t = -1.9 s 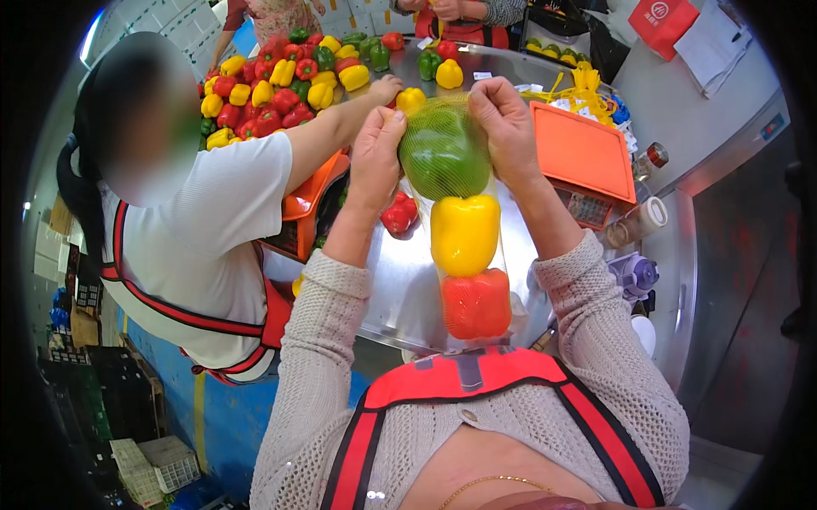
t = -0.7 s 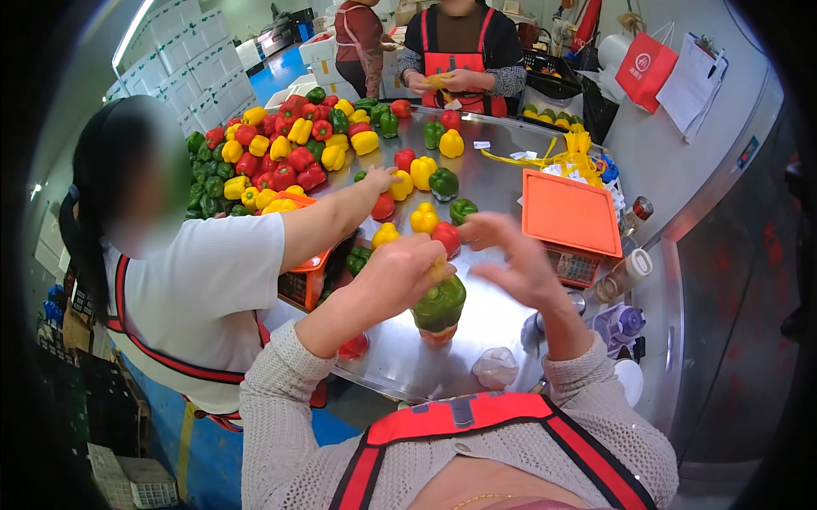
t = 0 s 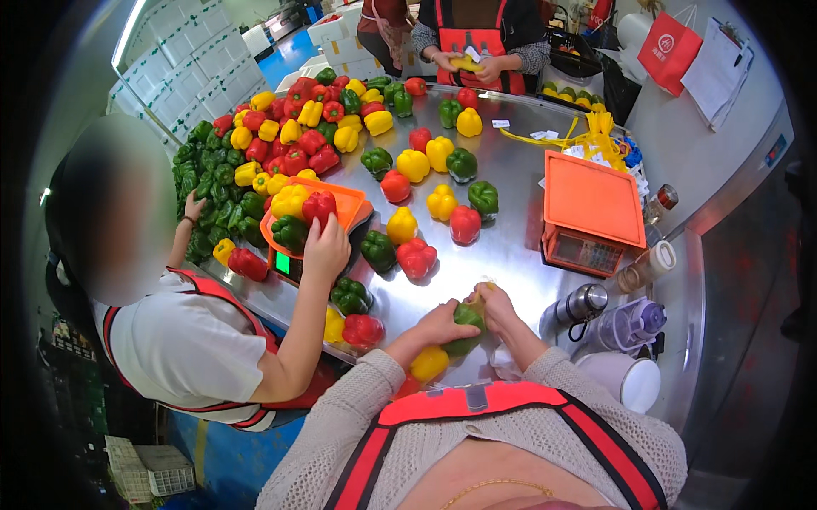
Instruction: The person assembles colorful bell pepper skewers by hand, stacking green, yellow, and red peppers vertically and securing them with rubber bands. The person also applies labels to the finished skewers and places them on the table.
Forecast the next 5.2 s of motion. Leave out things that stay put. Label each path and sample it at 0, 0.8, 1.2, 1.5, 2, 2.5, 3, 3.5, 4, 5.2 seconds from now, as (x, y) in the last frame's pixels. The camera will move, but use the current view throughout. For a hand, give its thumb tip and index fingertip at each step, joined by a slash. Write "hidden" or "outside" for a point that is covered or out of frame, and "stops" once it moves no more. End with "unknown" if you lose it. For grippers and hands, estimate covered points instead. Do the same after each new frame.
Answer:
net pack of green, yellow and red peppers: (431, 361) (432, 328) (439, 331) (444, 322) (449, 326) (447, 323) (454, 309) (454, 324) (461, 332) (461, 331)
left hand: (477, 331)/(460, 310) (439, 333)/(423, 279) (431, 356)/(421, 312) (437, 342)/(428, 297) (448, 362)/(430, 306) (467, 310)/(466, 275) (445, 296)/(452, 288) (446, 305)/(453, 299) (459, 303)/(464, 284) (479, 352)/(446, 257)
right hand: (479, 283)/(473, 288) (503, 265)/(494, 265) (513, 269)/(504, 267) (520, 272)/(511, 269) (520, 237)/(510, 241) (442, 302)/(435, 299) (448, 324)/(445, 264) (446, 330)/(435, 282) (454, 301)/(442, 297) (457, 313)/(450, 307)

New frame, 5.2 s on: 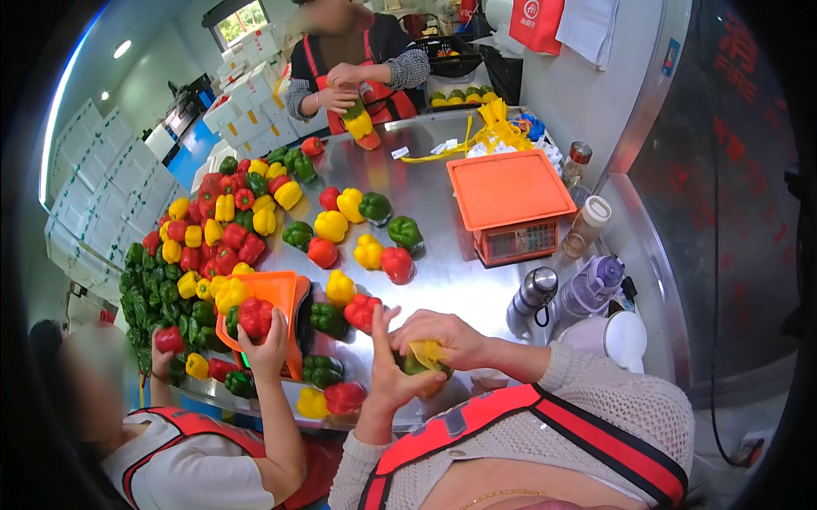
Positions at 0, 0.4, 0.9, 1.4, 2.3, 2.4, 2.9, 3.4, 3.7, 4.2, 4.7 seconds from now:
net pack of green, yellow and red peppers: (425, 367) (416, 360) (426, 369) (414, 372) (423, 373) (421, 373) (408, 366) stops
left hand: (449, 379)/(385, 305) (447, 369)/(382, 313) (463, 379)/(437, 341) (436, 384)/(401, 330) (426, 352)/(421, 334) (424, 347)/(418, 331) (404, 344)/(400, 335) stops
right hand: (414, 353)/(405, 349) (400, 335)/(395, 344) (398, 357)/(396, 360) (408, 340)/(409, 346) (411, 326)/(414, 333) (417, 308)/(420, 331) (408, 332)/(386, 315) (404, 339)/(386, 326) (411, 338)/(390, 323) (413, 322)/(399, 321) (407, 328)/(392, 316)

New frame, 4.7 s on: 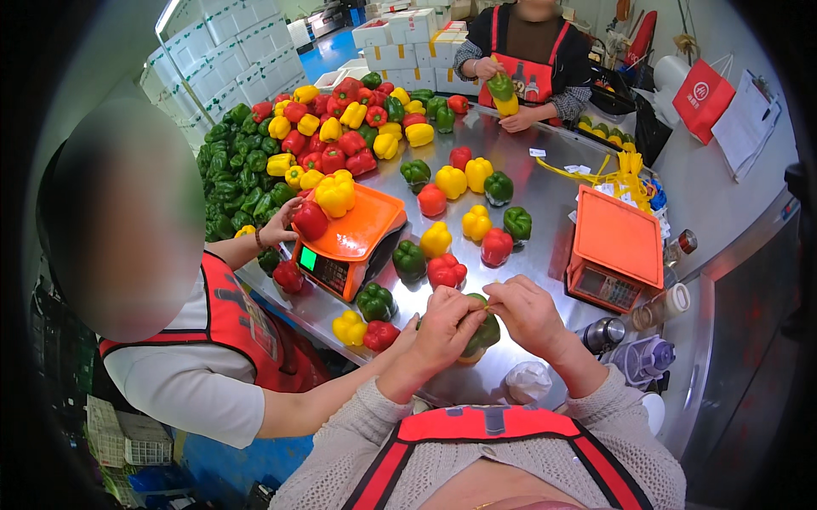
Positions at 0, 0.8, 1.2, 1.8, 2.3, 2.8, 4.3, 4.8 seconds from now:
net pack of green, yellow and red peppers: (476, 340) (486, 342) (485, 344) (486, 340) (493, 333) (487, 343) (488, 338) (493, 336)
left hand: (481, 318)/(481, 310) (487, 323)/(493, 311) (484, 331)/(496, 319) (489, 308)/(481, 314) (494, 300)/(488, 303) (483, 314)/(480, 313) (491, 301)/(494, 295) (491, 312)/(493, 305)

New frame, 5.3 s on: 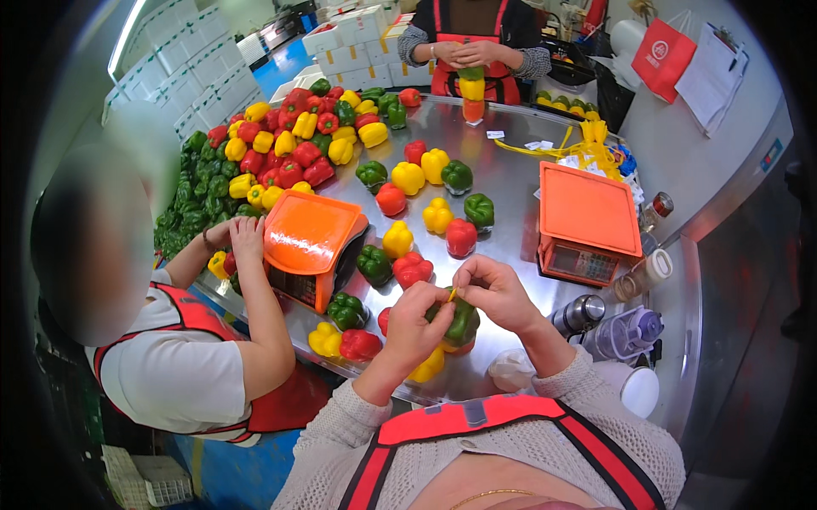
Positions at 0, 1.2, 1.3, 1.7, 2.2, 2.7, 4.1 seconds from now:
net pack of green, yellow and red peppers: (457, 331) (438, 295) (443, 267) (518, 142) (530, 128) stops
yellow mesh sleeve with white label: hidden hidden hidden hidden hidden (595, 144) (592, 124)
bundle of yellow mesh sleeves with labels: (591, 150) (591, 150) (591, 150) (591, 150) (591, 150) (574, 158) (592, 155)
left hand: (451, 306)/(446, 298) (397, 258)/(395, 244) (391, 237)/(394, 228) (441, 337)/(442, 319) (429, 353)/(430, 343) (443, 336)/(448, 327) (490, 274)/(490, 255)
right hand: (459, 290)/(459, 284) (444, 326)/(443, 276) (449, 289)/(451, 251) (510, 139)/(519, 140) (625, 181)/(630, 183) (597, 141)/(604, 130) (606, 133)/(599, 107)

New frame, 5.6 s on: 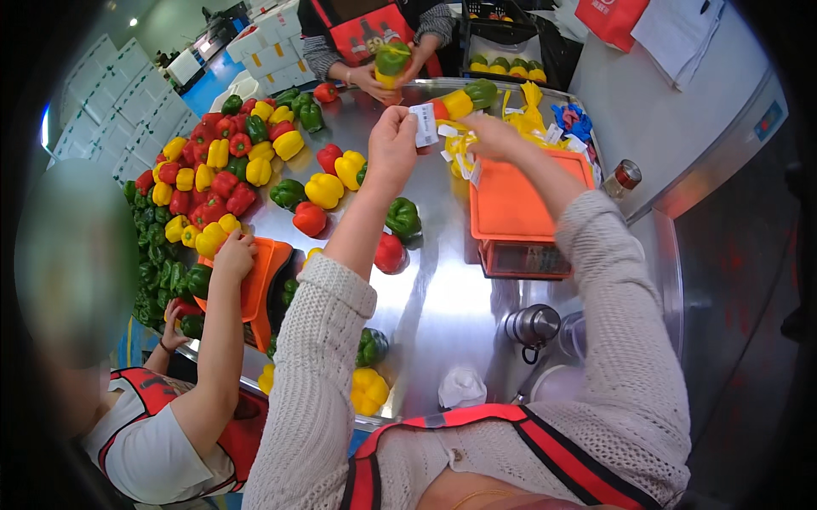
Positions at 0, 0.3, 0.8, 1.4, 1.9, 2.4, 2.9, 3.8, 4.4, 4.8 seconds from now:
yellow mesh sleeve with white label: (447, 129) (205, 143) (301, 353) (327, 412) (348, 409) (338, 403) (347, 406) (350, 383) (333, 361) (346, 357)
bundle of yellow mesh sleeves with labels: (508, 131) (518, 122) (484, 144) stops
left hand: (404, 117)/(411, 120) (199, 221)/(209, 214) (250, 364)/(255, 361) (344, 430)/(315, 396) (354, 422)/(342, 409) (323, 400)/(322, 398) (342, 402)/(345, 397) (333, 400)/(339, 393) (334, 384)/(333, 370) (327, 369)/(332, 363)
right hand: (479, 135)/(472, 121) (549, 101)/(546, 89) (316, 345)/(331, 342) (347, 417)/(338, 415) (364, 403)/(354, 398) (353, 402)/(352, 397) (351, 348)/(354, 357) (355, 360)/(348, 364) (325, 341)/(313, 343) (350, 329)/(337, 323)

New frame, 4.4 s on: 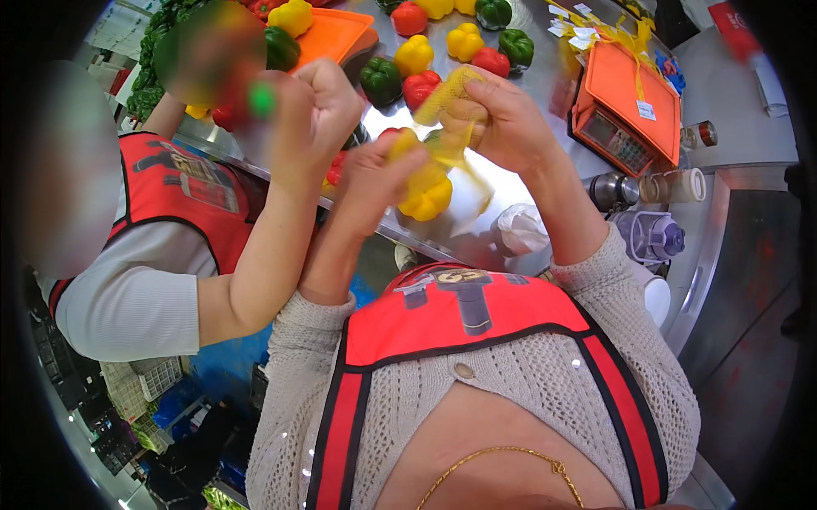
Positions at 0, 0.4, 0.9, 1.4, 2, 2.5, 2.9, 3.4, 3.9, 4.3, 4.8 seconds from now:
yellow mesh sleeve with white label: (443, 121) (451, 128) (427, 105) (382, 122) (392, 133) (424, 190) (418, 193) (415, 198) (416, 203) (432, 221) (435, 231)
red bell pepper: (389, 136) (389, 136) (389, 136) (389, 136) (389, 136) (422, 192) (416, 192) (413, 194) (415, 197) (435, 212) (440, 224)
yellow bell pepper: (425, 193) (425, 193) (425, 193) (425, 193) (425, 193) (425, 193) (425, 193) (403, 217) (410, 221) (427, 230) hidden
left hand: (421, 157)/(416, 147) (430, 128)/(434, 127) (390, 104)/(394, 107) (369, 130)/(373, 126) (370, 140)/(369, 146) (393, 177)/(393, 178) (379, 178)/(388, 173) (377, 178)/(387, 168) (375, 185)/(386, 185) (383, 194)/(391, 192) (411, 192)/(422, 189)
right hand: (466, 81)/(446, 82) (466, 99)/(450, 91) (445, 102)/(431, 103) (397, 123)/(395, 122) (406, 120)/(407, 121) (445, 173)/(439, 171) (445, 162)/(443, 176) (441, 165)/(435, 171) (441, 173)/(438, 178) (448, 183)/(442, 190) (469, 192)/(462, 201)

